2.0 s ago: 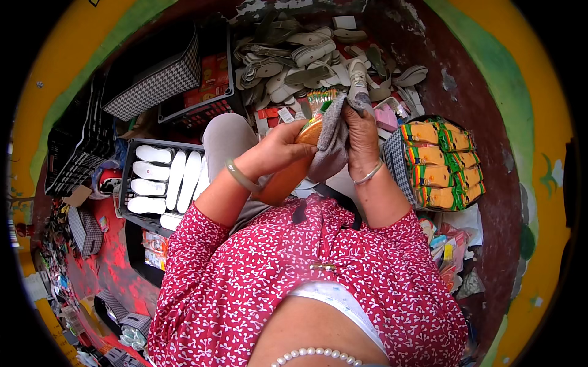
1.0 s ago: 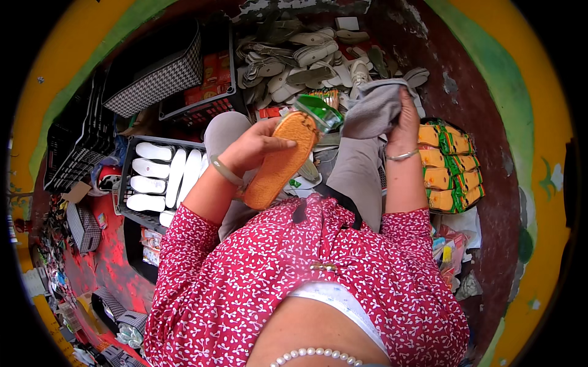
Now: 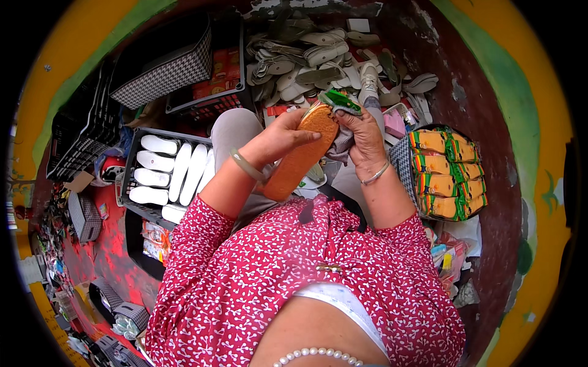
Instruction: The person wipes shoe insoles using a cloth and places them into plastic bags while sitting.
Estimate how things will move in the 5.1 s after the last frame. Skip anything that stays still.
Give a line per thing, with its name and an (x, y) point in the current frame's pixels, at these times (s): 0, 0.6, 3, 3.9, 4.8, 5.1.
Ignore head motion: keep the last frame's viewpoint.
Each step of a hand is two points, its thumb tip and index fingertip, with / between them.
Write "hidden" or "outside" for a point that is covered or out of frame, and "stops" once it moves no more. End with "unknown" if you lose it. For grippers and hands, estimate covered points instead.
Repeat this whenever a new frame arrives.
orange insoles in green striped plastic bag: (302, 149) (305, 148) (300, 105) (303, 126) (315, 140) (307, 136)
grey cloth: (344, 138) (347, 133) (313, 129) (370, 107) (351, 135) (378, 97)
left hand: (321, 136)/(325, 118) (315, 129)/(322, 119) (295, 98)/(301, 86) (305, 107)/(307, 81) (314, 144)/(325, 108) (307, 132)/(315, 97)
right hand: (339, 113)/(339, 98) (357, 99)/(355, 97) (303, 138)/(313, 118) (372, 113)/(364, 100) (353, 89)/(339, 97) (393, 92)/(375, 82)

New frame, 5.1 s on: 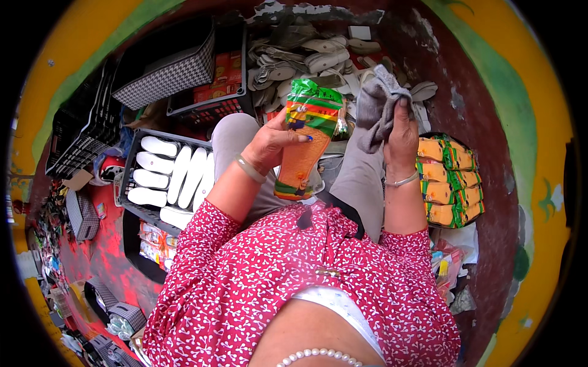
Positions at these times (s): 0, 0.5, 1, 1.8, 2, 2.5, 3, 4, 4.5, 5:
orange insoles in green striped plastic bag: (307, 142) (311, 156) (303, 144) (307, 154) (307, 163) (307, 161) (296, 133) (288, 113) (303, 146) (308, 151)
grey cloth: (378, 106) (336, 114) (322, 123) (343, 103) (304, 130) (301, 132) (278, 157) (278, 140) (295, 104) (300, 91)
left hand: (307, 139)/(315, 104) (314, 155)/(328, 125) (283, 95)/(309, 94) (288, 121)/(317, 122) (287, 131)/(314, 128) (288, 133)/(313, 130) (272, 119)/(302, 116) (267, 103)/(296, 98) (278, 116)/(301, 108) (297, 136)/(318, 113)
right hand: (392, 101)/(375, 91) (337, 103)/(330, 100) (317, 148)/(320, 115) (343, 97)/(344, 86) (304, 144)/(304, 119) (304, 151)/(300, 122) (289, 174)/(276, 148) (288, 166)/(273, 140) (295, 136)/(286, 104) (307, 108)/(305, 79)

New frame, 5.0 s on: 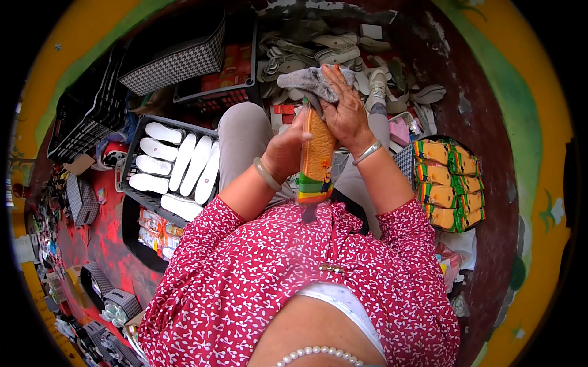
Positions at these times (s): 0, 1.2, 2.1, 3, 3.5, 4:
orange insoles in green striped plastic bag: (317, 145) (316, 129) (328, 138) (320, 122) (319, 116) (306, 108)
grey cloth: (312, 84) (369, 91) (378, 98) (307, 114) (299, 128) (285, 153)
left hand: (307, 130)/(329, 107) (300, 152)/(324, 104) (315, 144)/(337, 118) (296, 98)/(325, 93) (290, 101)/(322, 96) (282, 97)/(315, 93)
right hand: (318, 102)/(318, 72) (400, 80)/(378, 67) (383, 78)/(382, 77) (311, 134)/(304, 101) (305, 145)/(295, 114) (296, 166)/(282, 135)

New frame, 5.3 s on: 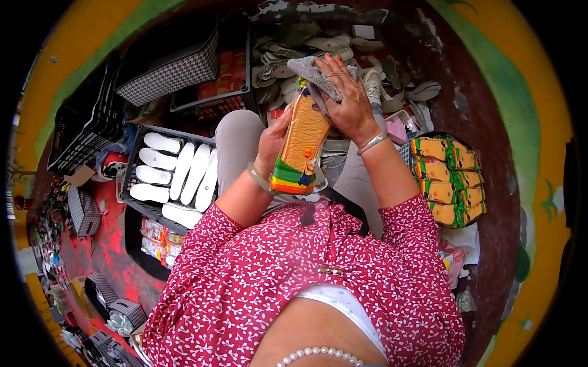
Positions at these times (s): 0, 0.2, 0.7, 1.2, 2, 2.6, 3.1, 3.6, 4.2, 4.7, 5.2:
orange insoles in green striped plastic bag: (305, 133) (289, 108) (299, 131) (308, 132) (302, 145) (305, 132) (313, 138) (320, 143) (310, 144) (307, 150) (309, 151)
grey cloth: (319, 77) (279, 143) (298, 110) (290, 122) (306, 90) (357, 102) (351, 97) (365, 97) (384, 99) (354, 110) (339, 99)
left hand: (285, 107)/(307, 95) (271, 98)/(294, 86) (286, 108)/(309, 96) (288, 115)/(304, 100) (289, 116)/(305, 98) (298, 126)/(308, 97) (314, 134)/(321, 108) (322, 138)/(329, 115) (308, 140)/(316, 114) (308, 146)/(318, 125) (313, 141)/(319, 115)
right hand: (311, 100)/(311, 68) (287, 161)/(274, 128) (294, 131)/(290, 97) (284, 134)/(281, 103) (302, 106)/(301, 76) (376, 83)/(349, 76) (345, 83)/(351, 77) (360, 80)/(367, 76) (399, 76)/(389, 77) (375, 88)/(344, 94) (338, 107)/(335, 87)

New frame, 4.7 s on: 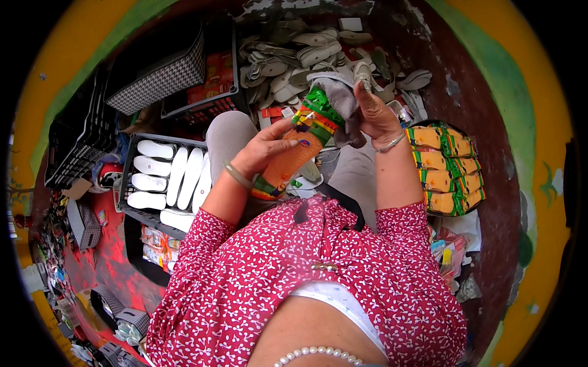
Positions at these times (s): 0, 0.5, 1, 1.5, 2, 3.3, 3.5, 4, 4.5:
orange insoles in green striped plastic bag: (297, 147) (299, 149) (316, 140) (297, 126) (275, 102) (277, 90) (278, 91) (276, 89) (235, 85)
grey cloth: (342, 103) (326, 93) (357, 84) (318, 69) (272, 142) (314, 142) (320, 144) (327, 150) (321, 128)
left hand: (298, 143)/(307, 121) (302, 138)/(307, 111) (311, 152)/(319, 137) (288, 118)/(298, 109) (258, 98)/(275, 92) (286, 106)/(289, 96) (287, 107)/(290, 98) (281, 104)/(283, 96) (238, 87)/(240, 79)
right hand: (362, 79)/(330, 88) (325, 101)/(321, 81) (348, 80)/(354, 76) (323, 88)/(322, 71) (297, 155)/(277, 145) (307, 125)/(300, 117) (310, 131)/(301, 125) (315, 143)/(307, 139) (335, 113)/(324, 108)

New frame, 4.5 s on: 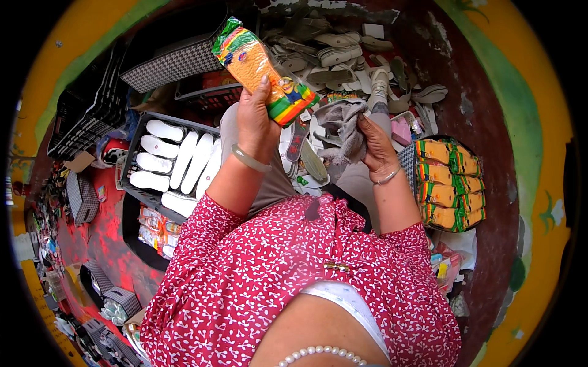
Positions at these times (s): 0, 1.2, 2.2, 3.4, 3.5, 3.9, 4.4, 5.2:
orange insoles in green striped plastic bag: (261, 73) (316, 155) (318, 155) (313, 152) (315, 149) (314, 153) (310, 162) (309, 166)
grey cloth: (340, 128) (361, 137) (358, 131) (345, 135) (345, 132) (350, 134) (341, 137) (340, 140)
left hand: (265, 76)/(266, 68) (340, 144)/(341, 125) (339, 137)/(341, 129) (329, 123)/(334, 114) (327, 121)/(333, 113) (328, 119)/(332, 116) (332, 138)/(338, 134) (334, 142)/(336, 141)
right hand: (357, 116)/(345, 109) (359, 122)/(357, 113) (363, 109)/(356, 105) (348, 116)/(348, 108) (348, 116)/(348, 108) (358, 112)/(356, 103) (336, 127)/(336, 113) (337, 126)/(334, 118)

